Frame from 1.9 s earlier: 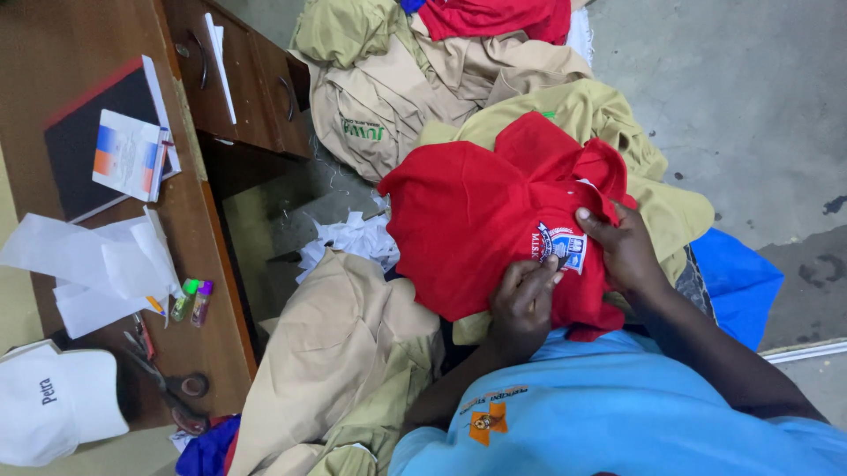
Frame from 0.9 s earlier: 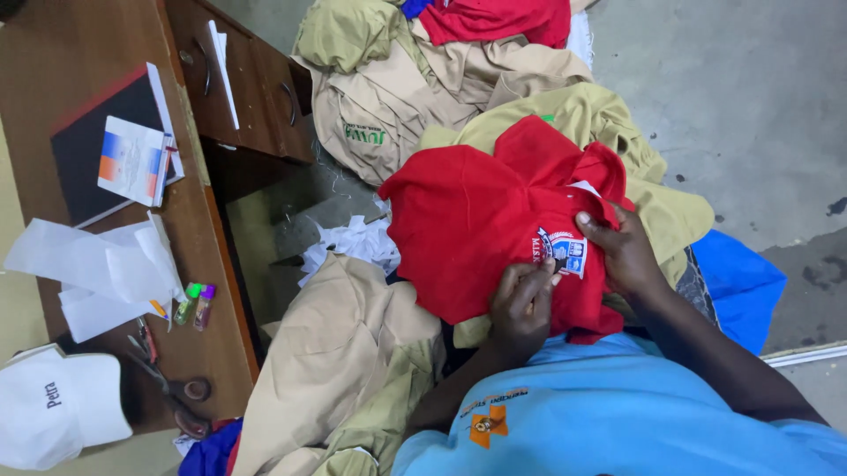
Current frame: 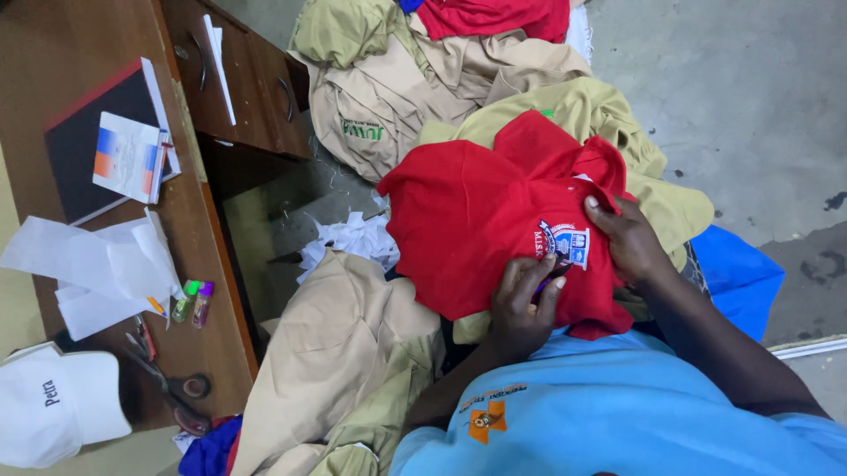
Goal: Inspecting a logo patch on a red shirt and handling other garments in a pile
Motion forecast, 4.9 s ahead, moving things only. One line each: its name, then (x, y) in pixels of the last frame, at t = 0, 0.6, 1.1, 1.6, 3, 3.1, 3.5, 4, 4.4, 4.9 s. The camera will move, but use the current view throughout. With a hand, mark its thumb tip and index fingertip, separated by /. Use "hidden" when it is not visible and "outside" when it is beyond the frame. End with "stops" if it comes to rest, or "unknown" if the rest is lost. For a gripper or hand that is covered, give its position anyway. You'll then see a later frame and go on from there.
right hand: (582, 192)/(572, 201) (585, 195)/(575, 198) (583, 195)/(573, 201) (585, 198)/(573, 199) (565, 237)/(566, 202) (566, 237)/(566, 205) (563, 233)/(568, 198) stops

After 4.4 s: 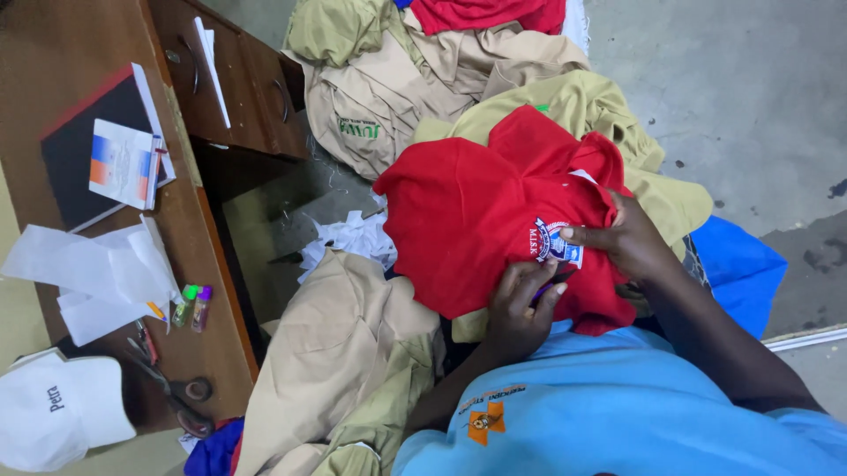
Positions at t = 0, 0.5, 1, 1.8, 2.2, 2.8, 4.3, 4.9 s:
small purple thread snips: (549, 283) (551, 278) (561, 273) (532, 264) (534, 250) stops
left hand: (561, 286)/(556, 264) (563, 283)/(558, 261) (568, 281)/(565, 262) (542, 270)/(534, 249) (538, 257)/(531, 238) (531, 256)/(534, 246) (532, 250)/(530, 233) (532, 252)/(529, 234)
right hand: (555, 233)/(559, 195) (551, 229)/(558, 197) (554, 230)/(560, 197) (554, 234)/(558, 196) (566, 208)/(560, 189) (562, 213)/(559, 193) (583, 215)/(565, 185) (584, 212)/(562, 182)

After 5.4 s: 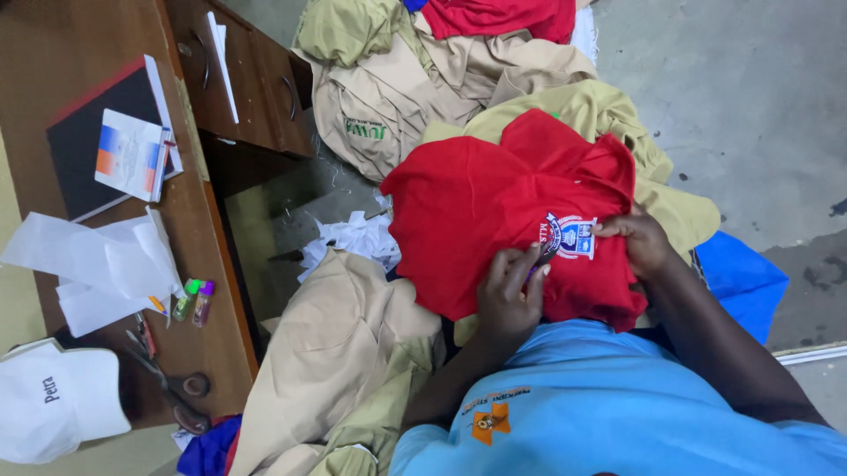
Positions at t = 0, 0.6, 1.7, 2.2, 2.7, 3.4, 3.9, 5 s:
right hand: (598, 228)/(588, 193) (599, 243)/(595, 206) (593, 238)/(577, 217) (595, 242)/(581, 219) (593, 247)/(575, 218) (594, 245)/(584, 213) (594, 245)/(583, 213) (596, 239)/(584, 205)

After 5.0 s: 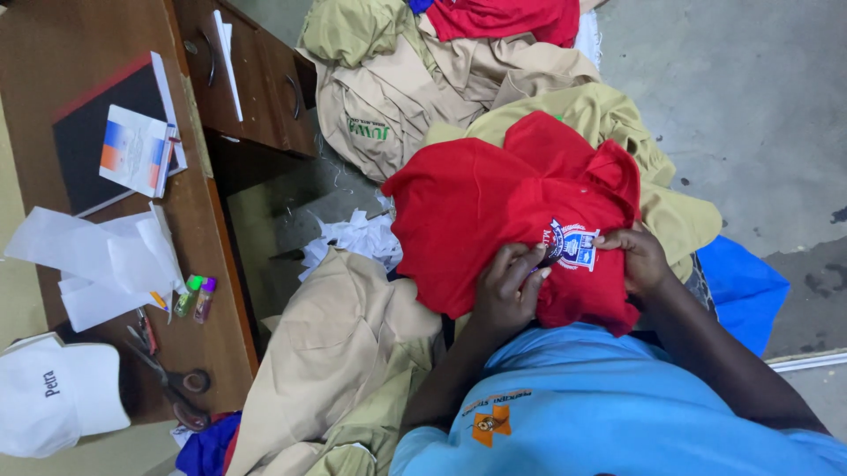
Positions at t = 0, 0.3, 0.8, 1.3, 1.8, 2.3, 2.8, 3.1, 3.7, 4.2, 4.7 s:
small purple thread snips: (541, 263) (544, 261) (540, 262) (545, 255) (543, 255) (532, 257) (537, 253) (534, 249) (541, 249) (530, 248) (529, 272)
left hand: (547, 271)/(545, 250) (545, 270)/(547, 251) (542, 268)/(546, 251) (539, 264)/(544, 257) (539, 264)/(542, 254) (538, 260)/(536, 240) (543, 259)/(539, 240) (538, 254)/(534, 237) (539, 257)/(542, 246) (536, 250)/(531, 233) (541, 270)/(536, 252)
right hand: (599, 241)/(587, 208) (597, 243)/(583, 206) (599, 241)/(585, 202) (598, 241)/(586, 206) (601, 244)/(587, 213) (594, 256)/(580, 214) (601, 250)/(583, 212) (599, 245)/(584, 214) (598, 243)/(582, 216) (592, 253)/(579, 217) (603, 222)/(583, 217)

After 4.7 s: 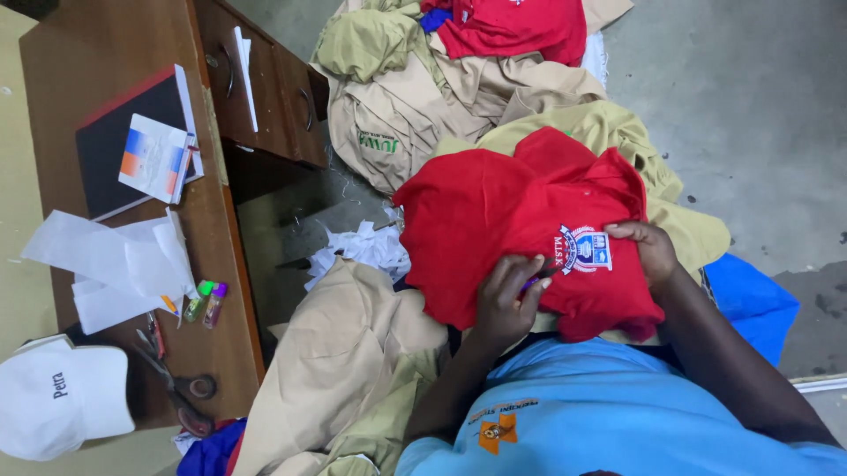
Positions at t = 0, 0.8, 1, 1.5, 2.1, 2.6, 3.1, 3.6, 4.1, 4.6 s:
right hand: (610, 234)/(590, 229) (609, 227)/(588, 223) (605, 233)/(587, 228) (609, 227)/(588, 225) (600, 228)/(580, 232) (603, 232)/(585, 234) (606, 230)/(584, 231) (604, 228)/(581, 230) (600, 228)/(578, 233) (601, 220)/(570, 224)

